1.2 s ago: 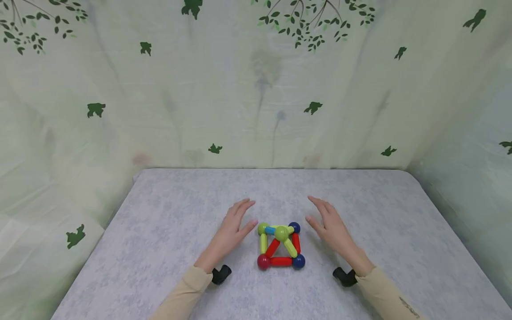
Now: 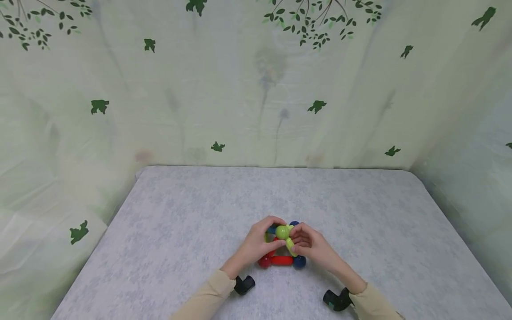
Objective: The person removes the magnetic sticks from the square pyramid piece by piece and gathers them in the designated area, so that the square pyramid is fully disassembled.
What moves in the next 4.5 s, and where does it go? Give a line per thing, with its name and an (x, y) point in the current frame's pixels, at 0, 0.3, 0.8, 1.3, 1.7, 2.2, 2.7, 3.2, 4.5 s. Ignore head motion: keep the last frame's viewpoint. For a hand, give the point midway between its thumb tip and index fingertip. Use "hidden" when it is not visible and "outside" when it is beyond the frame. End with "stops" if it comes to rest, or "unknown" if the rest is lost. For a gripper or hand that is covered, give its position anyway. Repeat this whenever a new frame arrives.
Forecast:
magnetic stick-and-ball structure: (282, 249) (280, 249) (280, 249) (279, 248) (277, 247) (276, 246) (276, 244) (276, 244) (271, 244)
green magnetic ball: (282, 232) (280, 231) (280, 231) (279, 230) (277, 230) (277, 228) (277, 227) (274, 224) (273, 224)
lime green magnetic stick: (291, 246) (289, 245) (288, 245) (289, 248) (283, 250) (275, 251) (266, 250) (267, 248) (259, 229)
lime green magnetic stick: (290, 228) (288, 227) (289, 228) (289, 229) (288, 230) (288, 236) (286, 239) (287, 242) (261, 248)
light blue magnetic stick: (272, 230) (270, 230) (270, 230) (269, 230) (269, 226) (277, 225) (285, 224) (283, 227) (279, 244)
red magnetic stick: (271, 252) (269, 252) (270, 251) (269, 250) (268, 243) (267, 234) (265, 228) (263, 227) hidden
dark blue magnetic ball: (294, 225) (292, 224) (293, 224) (291, 224) (296, 230) (299, 241) (294, 255) (295, 255) (255, 262)
red magnetic stick: hidden hidden hidden (295, 244) (293, 249) (286, 255) (278, 257) (278, 258) (251, 254)
left hand: (279, 233) (277, 233) (276, 231) (274, 232) (274, 231) (273, 229) (273, 228) (271, 225) (269, 224)
right hand: (282, 242) (280, 241) (280, 241) (285, 231) (280, 231) (279, 236) (278, 240) (283, 231) (285, 250)

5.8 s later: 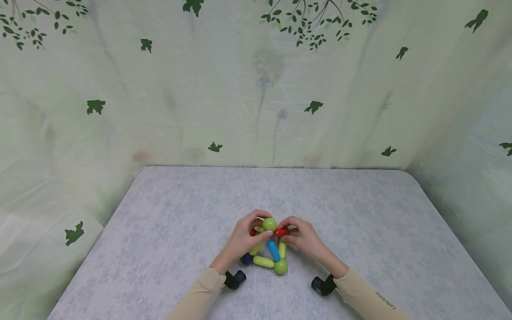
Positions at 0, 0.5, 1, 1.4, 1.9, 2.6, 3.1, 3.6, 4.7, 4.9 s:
magnetic stick-and-ball structure: (268, 247) (267, 247) (271, 249) (275, 252) stops
green magnetic ball: (270, 225) (259, 218) (248, 208) (250, 196) (253, 188) (257, 187) stops
lime green magnetic stick: (259, 229) (263, 229) (268, 233) (268, 233) (268, 233) (268, 233) (268, 233) (269, 234) (261, 225) (250, 218)
lime green magnetic stick: (256, 247) (256, 246) (268, 254) stops
light blue magnetic stick: (274, 251) (273, 251) (286, 257) stops
red magnetic stick: (281, 232) (280, 233) (285, 234) (289, 236) stops
dark blue magnetic ball: (246, 259) (245, 258) (259, 268) stops
red magnetic stick: hidden (249, 243) (259, 250) stops
left hand: (265, 225) (254, 218) (244, 208) (245, 196) (248, 187) (250, 185) (243, 195) (261, 231) (258, 225) (246, 219)
right hand: (272, 233) (273, 232) (278, 233) stops

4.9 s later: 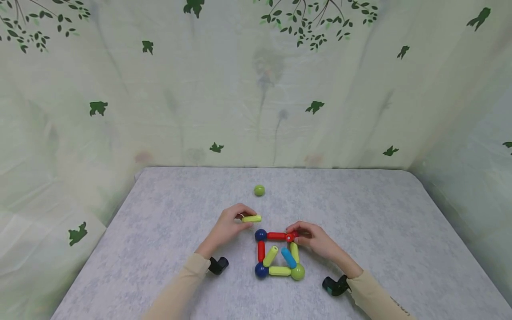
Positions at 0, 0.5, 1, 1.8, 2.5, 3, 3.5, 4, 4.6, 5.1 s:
lime green magnetic stick: (251, 219) (225, 204) (218, 201) stops
lime green magnetic stick: (270, 256) (270, 256) (270, 256) (270, 256) (270, 256) (271, 255) (272, 252) (260, 243) (231, 217) (219, 207)
left hand: (247, 219) (221, 204) (213, 200) (228, 206) (262, 254) (266, 257) (268, 253) (254, 243) (221, 216) (209, 207)

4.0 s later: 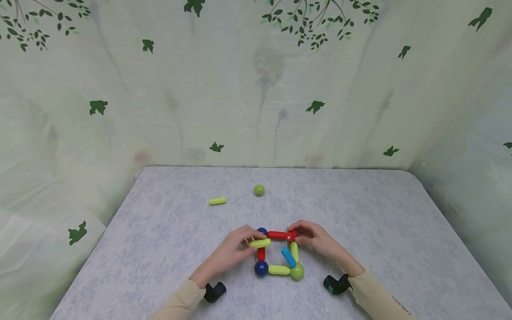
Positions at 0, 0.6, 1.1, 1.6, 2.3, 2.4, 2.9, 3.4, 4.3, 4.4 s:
magnetic stick-and-ball structure: (278, 253) (279, 253) (279, 253) (278, 253) (277, 249) (277, 248) (278, 243) stops
lime green magnetic stick: (260, 243) (231, 216) (219, 207) stops
light blue magnetic stick: (288, 258) (288, 258) (288, 258) (288, 258) (284, 256) (283, 254) (275, 247) (272, 247) (270, 241) (268, 236)
dark blue magnetic ball: (261, 268) (261, 268) (261, 268) (261, 268) (256, 257) (256, 252) (257, 240) (259, 227) stops
red magnetic stick: (262, 253) (262, 253) (262, 253) (262, 253) (262, 240) (263, 237) (271, 225) (274, 225) (278, 227) (278, 227)
left hand: (254, 243) (221, 216) (209, 206) (209, 204) (228, 214) (234, 219) (261, 243) (267, 248) (266, 241) (263, 237)
right hand: (284, 234) (283, 234) (284, 235) (284, 234) (287, 237) (288, 237) (288, 243) (287, 250) (283, 224) (283, 224)

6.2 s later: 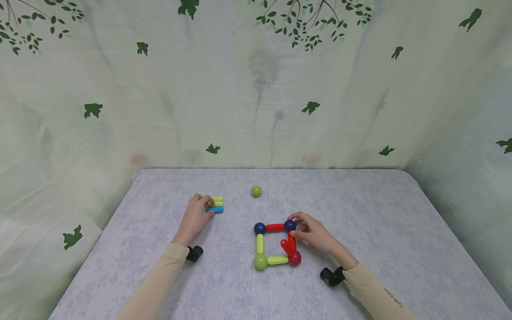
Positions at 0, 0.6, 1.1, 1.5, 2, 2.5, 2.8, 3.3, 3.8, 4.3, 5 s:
red magnetic stick: (287, 247) (287, 247) (286, 249) (284, 251) (270, 240) (236, 228) (218, 217) (214, 215) stops
left hand: (207, 207) (260, 232) (283, 251) (279, 253) (264, 242) (230, 229) (211, 218) (207, 214) (234, 221) (255, 233) (257, 228)

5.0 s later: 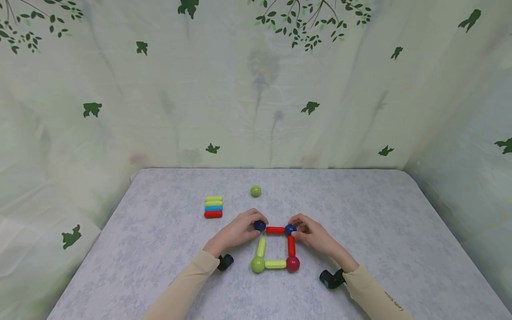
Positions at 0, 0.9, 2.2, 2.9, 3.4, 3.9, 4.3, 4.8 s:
dark blue magnetic ball: (259, 226) (260, 201) (266, 197) stops
red magnetic stick: (275, 230) (275, 230) (275, 230) (273, 227) (255, 225) (218, 221) stops
left hand: (257, 228) (255, 201) (264, 223) (267, 229) (248, 225) (211, 222) (205, 222) (210, 218)

